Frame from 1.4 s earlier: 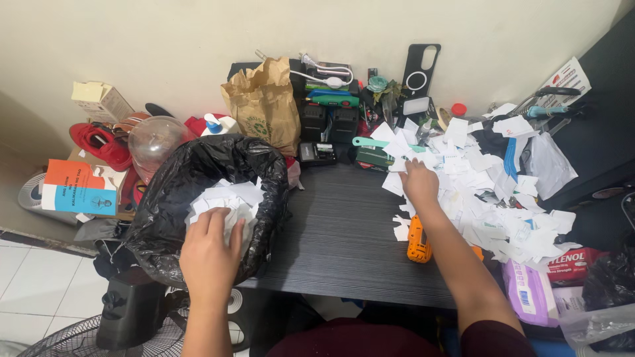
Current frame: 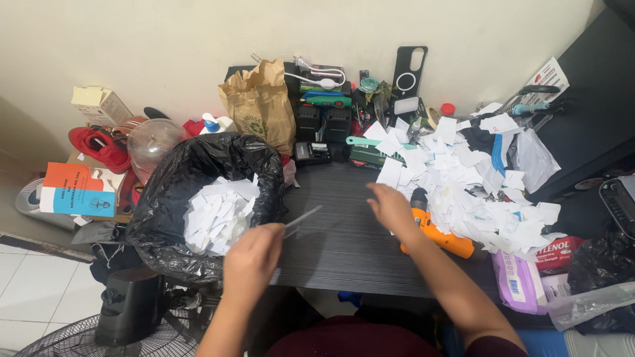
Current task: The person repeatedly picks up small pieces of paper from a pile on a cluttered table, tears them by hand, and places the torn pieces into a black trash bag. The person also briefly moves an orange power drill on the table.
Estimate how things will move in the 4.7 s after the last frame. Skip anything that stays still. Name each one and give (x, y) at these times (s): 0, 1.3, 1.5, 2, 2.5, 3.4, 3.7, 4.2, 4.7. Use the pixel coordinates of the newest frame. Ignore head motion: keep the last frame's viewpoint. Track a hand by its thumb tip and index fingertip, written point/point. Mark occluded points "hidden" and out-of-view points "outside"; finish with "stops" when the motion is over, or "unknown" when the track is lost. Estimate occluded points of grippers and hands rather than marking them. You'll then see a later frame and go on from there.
white paper scrap: (390, 173) (389, 169) (380, 181) (343, 247) (293, 219) hidden hidden hidden hidden
small white paper scrap: (395, 228) (395, 228) (395, 228) (395, 228) (395, 228) (396, 222) (396, 221) (394, 221) (365, 213)
left hand: (279, 232)/(280, 229) (256, 231)/(250, 224) (280, 239)/(275, 228) (330, 257)/(324, 254) (265, 239)/(263, 231) (252, 238)/(246, 228) (261, 242)/(244, 221) (267, 245)/(243, 227) (303, 247)/(294, 224)
right hand: (369, 201)/(369, 186) (390, 181)/(389, 173) (389, 186)/(385, 178) (340, 248)/(338, 248) (394, 226)/(396, 213) (394, 232)/(392, 226) (394, 234)/(392, 226) (392, 232)/(390, 223) (380, 223)/(374, 209)

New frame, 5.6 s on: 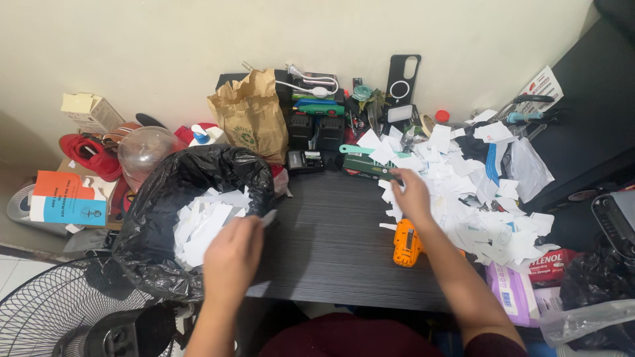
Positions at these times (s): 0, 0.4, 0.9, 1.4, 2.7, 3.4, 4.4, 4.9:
white paper scrap: hidden (412, 166) (406, 168) (334, 242) hidden hidden hidden hidden
wide white paper scrap: hidden hidden hidden (409, 175) (408, 172) (360, 207) (209, 224) hidden
left hand: (259, 226)/(256, 223) (226, 228)/(215, 221) (268, 231)/(259, 222) (330, 256)/(323, 240) (252, 235)/(240, 220) (335, 244)/(321, 210) (215, 232)/(212, 224) (236, 235)/(221, 222)
right hand: (392, 181)/(392, 170) (408, 172)/(420, 157) (403, 173)/(411, 164) (337, 250)/(338, 238) (408, 182)/(417, 166) (372, 206)/(372, 199) (385, 168)/(391, 153) (388, 168)/(390, 160)

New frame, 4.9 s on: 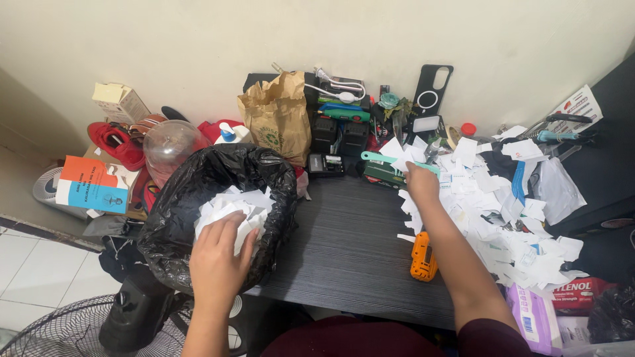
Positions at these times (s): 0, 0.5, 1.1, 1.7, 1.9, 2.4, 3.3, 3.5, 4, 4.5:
white paper scrap: (407, 162) (412, 154) (338, 239) (239, 211) (227, 207) hidden hidden hidden hidden hidden
white paper scrap: hidden hidden (404, 161) (401, 162) (400, 163) (398, 163) (400, 162) (369, 197) (341, 230) (239, 201)
left hand: (254, 231)/(242, 216) (279, 238)/(271, 224) (334, 248)/(331, 242) (249, 220)/(244, 215) (237, 217)/(229, 206) (259, 223)/(244, 205) (309, 238)/(303, 218) (328, 240)/(320, 216) (332, 235)/(331, 224) (244, 216)/(237, 200)
right hand: (405, 174)/(407, 167) (414, 166)/(410, 157) (346, 240)/(341, 235) (396, 175)/(397, 163) (398, 175)/(401, 161) (398, 171)/(400, 162) (406, 168)/(400, 158) (383, 189)/(376, 183) (361, 219)/(361, 214) (414, 168)/(414, 157)

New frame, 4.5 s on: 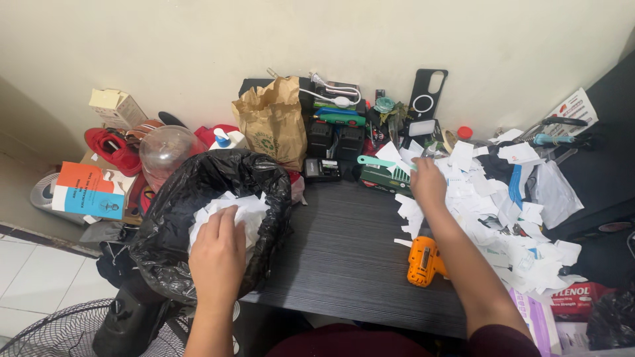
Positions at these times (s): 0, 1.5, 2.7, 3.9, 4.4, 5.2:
white paper scrap: (409, 158) (343, 247) hidden hidden hidden hidden
white paper scrap: hidden (408, 166) (410, 165) (343, 263) (241, 228) hidden
long white paper strip: (414, 177) (414, 177) (414, 177) (414, 177) (413, 175) (364, 195)
left hand: (240, 224)/(233, 208) (336, 260)/(334, 245) (268, 237)/(261, 224) (338, 267)/(332, 262) (246, 237)/(237, 224) (320, 254)/(318, 233)
right hand: (412, 173)/(413, 162) (359, 244)/(355, 237) (414, 176)/(408, 169) (350, 259)/(350, 252) (417, 186)/(429, 177) (385, 206)/(387, 199)

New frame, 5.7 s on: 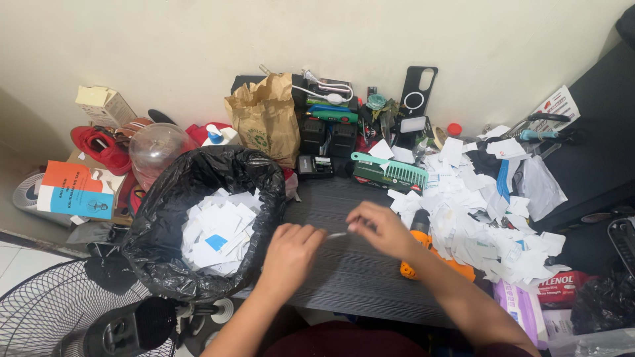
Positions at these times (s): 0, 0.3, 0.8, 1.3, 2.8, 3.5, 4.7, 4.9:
long white paper strip: (337, 235) (283, 218) (251, 215) (229, 235) hidden hidden hidden hidden
white paper scrap: (403, 155) (403, 155) (397, 162) (390, 170) hidden hidden hidden hidden
small white paper scrap: hidden hidden hidden hidden (387, 165) (346, 216) (228, 213) hidden
left hand: (316, 244)/(323, 234) (270, 230)/(270, 221) (259, 230)/(250, 214) (308, 245)/(303, 228) (250, 232)/(241, 219) (330, 243)/(325, 226) (234, 223)/(219, 211) (248, 226)/(236, 213)
right hand: (351, 227)/(350, 222) (393, 174)/(395, 165) (410, 161)/(406, 152) (403, 175)/(402, 169) (383, 169)/(388, 167) (353, 215)/(350, 210) (387, 156)/(396, 145) (393, 152)/(396, 144)

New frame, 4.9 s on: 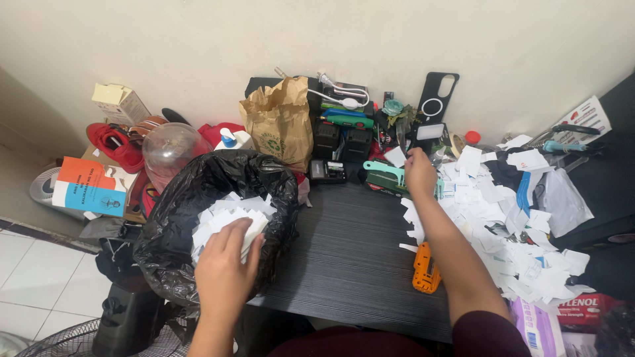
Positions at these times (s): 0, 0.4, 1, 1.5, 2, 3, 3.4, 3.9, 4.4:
squarish white paper scrap: (396, 157) (373, 202) (365, 285) (292, 248) hidden hidden hidden hidden hidden
white paper scrap: hidden hidden hidden (470, 264) (449, 236) (366, 289) (359, 286) (255, 236) hidden
left hand: (259, 237)/(247, 223) (333, 261)/(329, 231) (356, 285)/(357, 277) (276, 252)/(283, 247) (252, 254)/(242, 232) (363, 307)/(362, 276) (345, 293)/(346, 285) (245, 252)/(243, 245) (271, 262)/(264, 246)
right hand: (407, 161)/(411, 154) (387, 209)/(389, 202) (383, 283)/(381, 273) (462, 257)/(469, 250) (447, 244)/(450, 231) (383, 296)/(377, 286) (389, 281)/(389, 271) (473, 241)/(481, 228) (478, 242)/(490, 227)

